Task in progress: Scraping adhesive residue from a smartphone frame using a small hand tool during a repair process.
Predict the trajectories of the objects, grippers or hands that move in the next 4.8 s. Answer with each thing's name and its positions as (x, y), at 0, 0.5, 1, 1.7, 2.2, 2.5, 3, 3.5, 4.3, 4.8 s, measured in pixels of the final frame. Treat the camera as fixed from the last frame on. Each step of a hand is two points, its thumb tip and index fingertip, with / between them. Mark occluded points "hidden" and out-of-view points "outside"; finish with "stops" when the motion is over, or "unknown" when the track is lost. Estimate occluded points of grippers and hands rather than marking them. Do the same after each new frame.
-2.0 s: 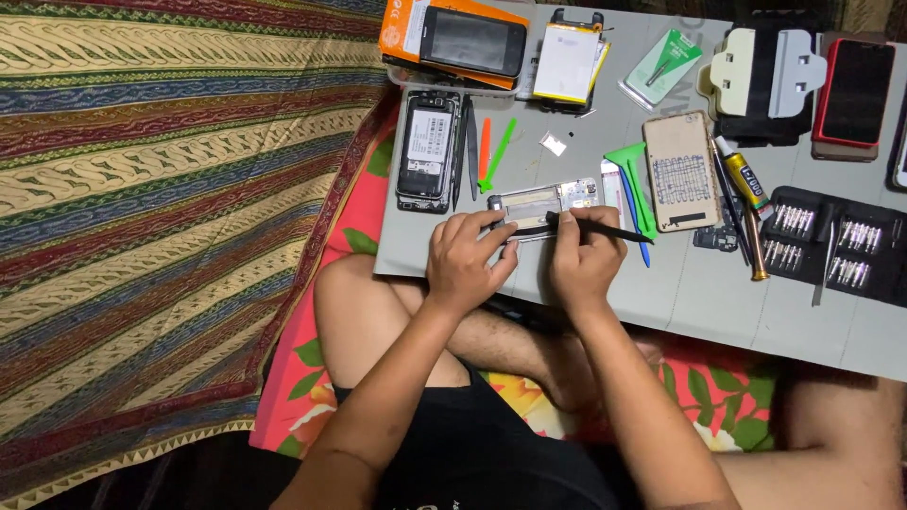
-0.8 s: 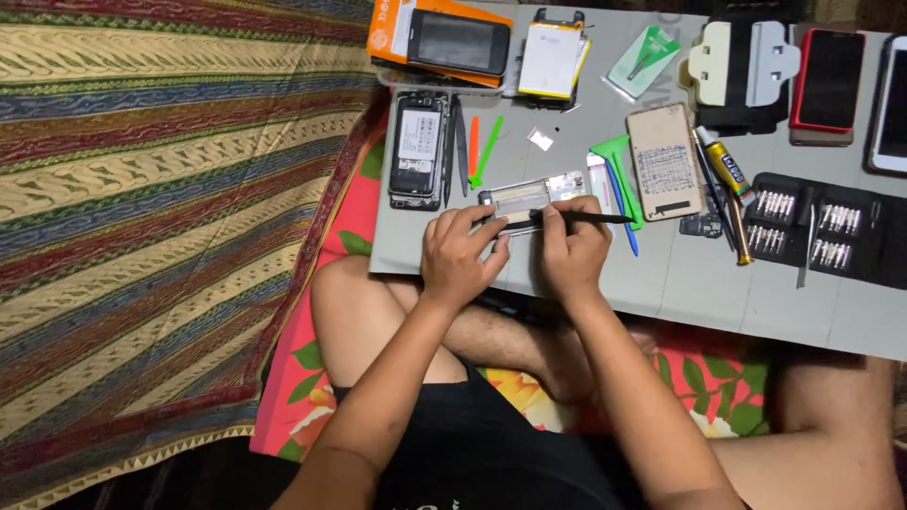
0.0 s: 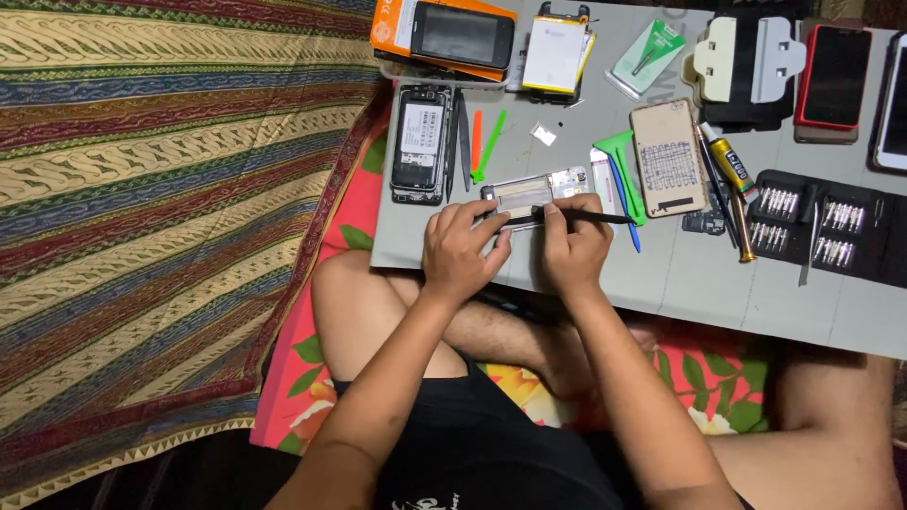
black plastic spudger tool: (582, 215) (587, 216) (586, 214) (584, 219) (585, 216) (584, 215) (585, 218) (587, 218) (597, 222) (601, 241)
left hand: (507, 229)/(508, 216) (506, 229)/(507, 216) (509, 229)/(508, 216) (508, 226)/(507, 214) (508, 226)/(507, 213) (508, 225)/(507, 214) (511, 226)/(510, 213) (509, 224)/(510, 213) (510, 225)/(509, 214) (511, 226)/(499, 195)
right hand: (551, 205)/(556, 211) (560, 205)/(561, 212) (556, 205)/(560, 210) (557, 206)/(557, 211) (558, 204)/(558, 210) (557, 204)/(558, 209) (558, 204)/(558, 210) (558, 204)/(559, 210) (568, 204)/(570, 210) (583, 220)/(587, 208)

